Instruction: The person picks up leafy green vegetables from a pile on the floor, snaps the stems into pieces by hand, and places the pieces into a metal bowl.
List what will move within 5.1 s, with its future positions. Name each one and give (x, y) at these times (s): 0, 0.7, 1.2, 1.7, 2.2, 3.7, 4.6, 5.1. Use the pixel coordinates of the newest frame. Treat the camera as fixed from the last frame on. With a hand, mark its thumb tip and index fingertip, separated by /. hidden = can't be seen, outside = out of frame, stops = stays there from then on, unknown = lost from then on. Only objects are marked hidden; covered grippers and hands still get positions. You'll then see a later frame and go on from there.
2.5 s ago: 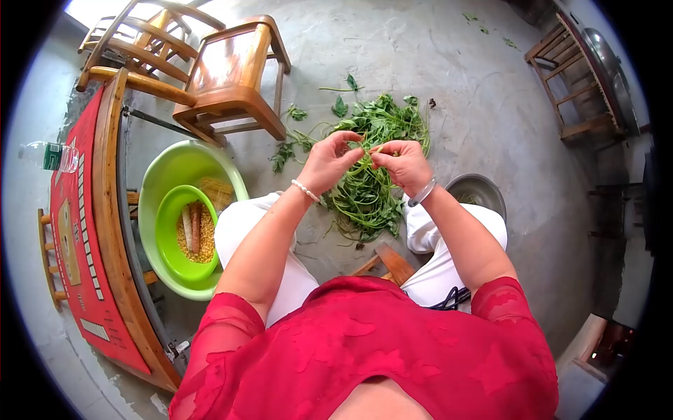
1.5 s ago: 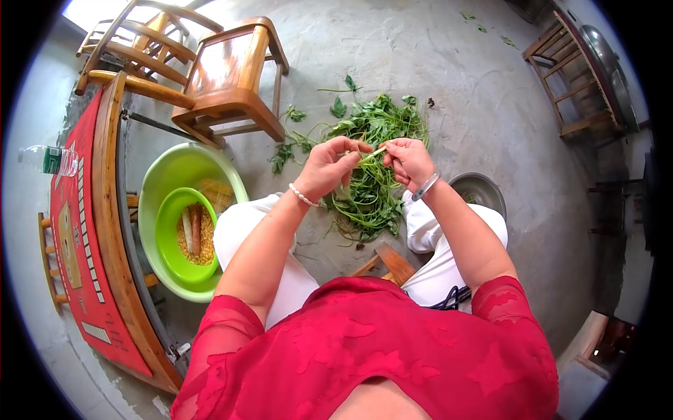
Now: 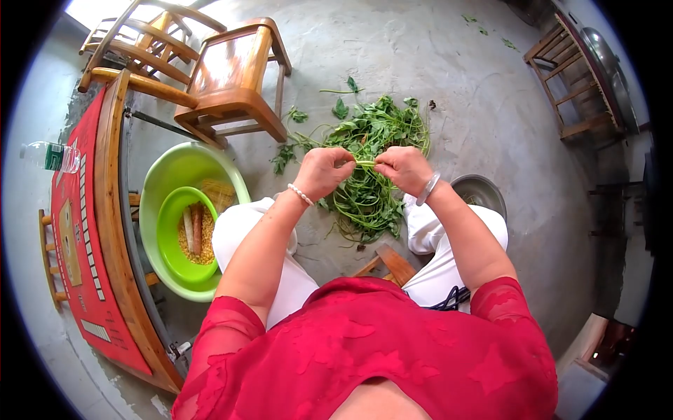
short pale green stem: (365, 163) (374, 156) (408, 156) (369, 159) (367, 160) (383, 169) (394, 189) (512, 210)
left hand: (352, 164)/(351, 161) (366, 166)/(364, 165) (356, 156)/(353, 155) (365, 163)/(362, 160) (362, 159)/(360, 160) (374, 178)/(374, 176) (350, 174)/(352, 171) (340, 164)/(341, 168)
right hand: (378, 172)/(376, 161) (386, 143)/(382, 147) (397, 138)/(394, 137) (371, 159)/(370, 159) (373, 158)/(371, 159) (390, 154)/(393, 158) (389, 178)/(391, 185) (517, 192)/(515, 187)

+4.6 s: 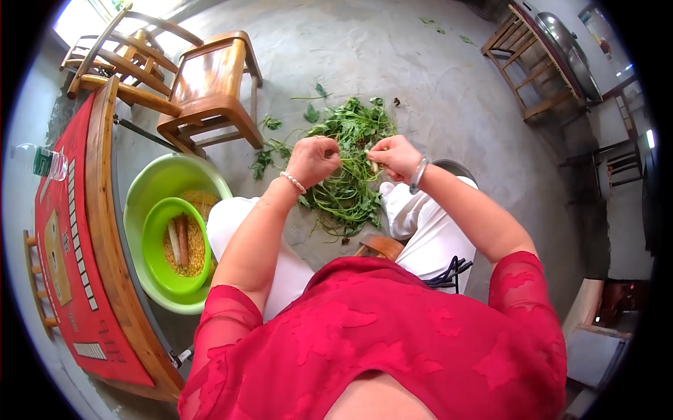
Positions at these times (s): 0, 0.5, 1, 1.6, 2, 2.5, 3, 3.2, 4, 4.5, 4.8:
short pale green stem: (373, 163) (482, 175) hidden hidden hidden hidden hidden hidden hidden hidden hidden
green leaf with stem peelings: (334, 157) (330, 152) (341, 188) (341, 178) (345, 179) (322, 174) (322, 180) (317, 197) (184, 289) (243, 361) hidden
left hand: (333, 153)/(335, 151) (324, 146)/(324, 150) (328, 143)/(326, 155) (329, 166)/(335, 166) (346, 189)/(339, 174) (296, 170)/(297, 161) (323, 192)/(322, 184) (311, 200)/(307, 188) (182, 291)/(176, 282) (255, 365)/(242, 364) (230, 350)/(228, 351)
right hand: (368, 153)/(370, 160) (484, 159)/(481, 155) (377, 183)/(372, 114) (345, 177)/(343, 178) (349, 171)/(346, 172) (357, 192)/(351, 189) (338, 190)/(334, 185) (345, 210)/(346, 207) (299, 209)/(289, 207) (368, 173)/(363, 171) (387, 169)/(381, 168)

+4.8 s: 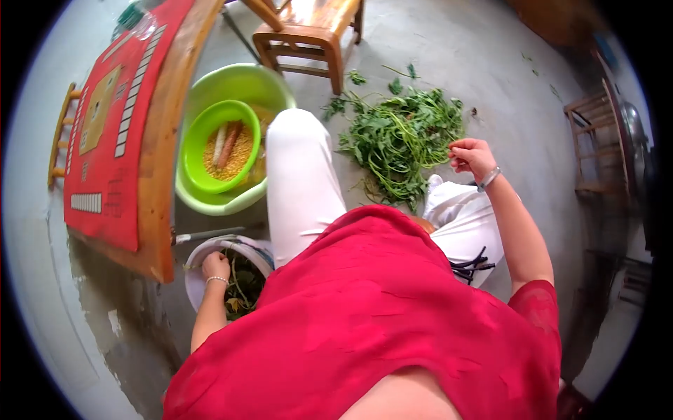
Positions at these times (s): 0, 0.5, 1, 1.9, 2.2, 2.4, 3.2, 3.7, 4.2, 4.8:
long leafy green stem: hidden hidden hidden (378, 186) (376, 179) (383, 157) (407, 86) (443, 78) (440, 91) (430, 108)
left hand: (226, 258)/(223, 258) (234, 239)/(230, 241) (380, 88)/(384, 69) (369, 74)/(362, 69) (374, 79)/(371, 68) (372, 80)/(369, 70) (414, 82)/(416, 82) (421, 94)/(426, 94) (422, 105)/(427, 106) (414, 111)/(417, 108)
right hand: (454, 148)/(450, 146) (449, 150)/(445, 149) (443, 163)/(439, 162) (378, 188)/(372, 182) (364, 171)/(367, 167) (378, 148)/(382, 149) (418, 130)/(417, 119) (450, 102)/(449, 97) stops

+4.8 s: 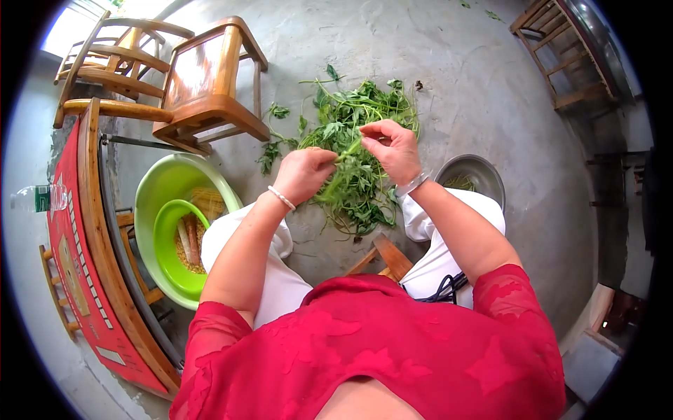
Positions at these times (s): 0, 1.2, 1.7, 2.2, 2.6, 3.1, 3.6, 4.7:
long leafy green stem: (347, 155) (340, 169) (344, 174) (331, 154) (342, 153) (351, 157) (349, 162) (358, 143)
left hand: (331, 167)/(333, 159) (326, 170)/(335, 166) (330, 182)/(333, 177) (304, 152)/(301, 150) (328, 157)/(326, 141) (346, 162)/(343, 154) (343, 167)/(343, 162) (338, 146)/(340, 147)
right hand: (366, 139)/(363, 130) (354, 181)/(347, 174) (354, 183)/(354, 179) (368, 153)/(367, 147) (363, 147)/(358, 143) (355, 159)/(356, 157) (356, 165)/(356, 162) (363, 139)/(358, 139)

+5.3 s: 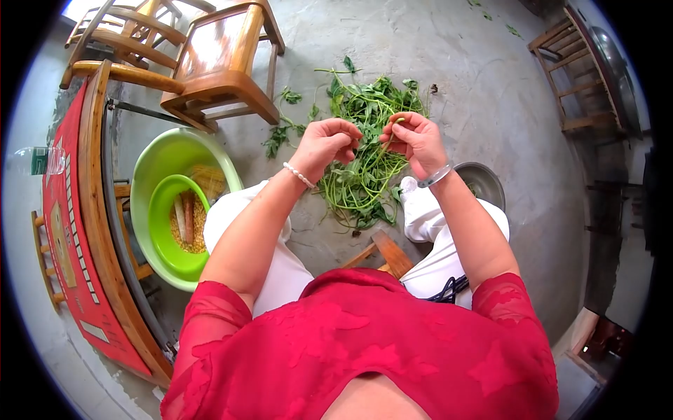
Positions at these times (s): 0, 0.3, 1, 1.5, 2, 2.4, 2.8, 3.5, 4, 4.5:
long leafy green stem: (385, 136) (385, 141) (358, 156) (365, 149) (364, 153) (363, 155) (365, 150) (376, 141) (373, 129) (385, 105)
left hand: (351, 136)/(359, 135) (373, 166)/(374, 162) (348, 152)/(352, 152) (358, 153)/(359, 153) (358, 154)/(358, 150) (356, 156)/(359, 157) (362, 152)/(361, 156) (364, 153)/(362, 155) (333, 112)/(340, 118) (246, 100)/(254, 108)
right hand: (395, 125)/(391, 119) (405, 115)/(403, 110) (382, 138)/(385, 112) (375, 151)/(374, 147) (371, 158)/(374, 155) (367, 161)/(369, 158) (369, 155)/(371, 151) (392, 124)/(391, 125) (406, 118)/(404, 118) (451, 104)/(448, 103)

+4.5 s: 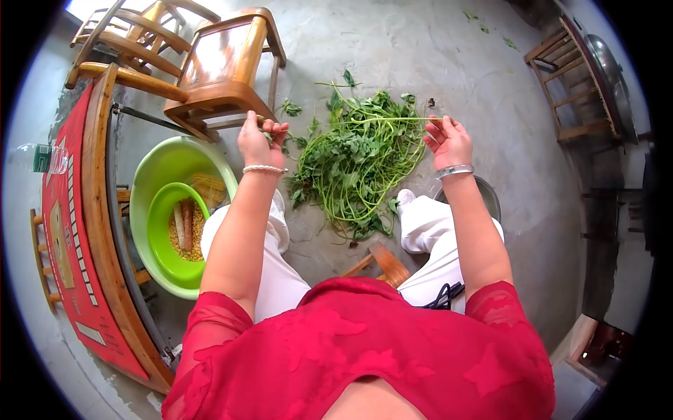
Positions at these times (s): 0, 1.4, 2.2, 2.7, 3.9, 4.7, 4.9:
long leafy green stem: (384, 120) (368, 159) (384, 152) (363, 161) (369, 154) (374, 145) (380, 133)
left hand: (251, 112)/(259, 120) (357, 165)/(355, 161) (360, 168)/(359, 164) (359, 157)/(353, 156) (364, 154)/(364, 147) (347, 135)/(347, 138) (313, 122)/(313, 123)
right hand: (447, 118)/(444, 117) (382, 163)/(378, 152) (422, 118)/(420, 116) (453, 140)/(456, 139) (371, 159)/(370, 158) (401, 131)/(398, 133) (426, 122)/(423, 123)

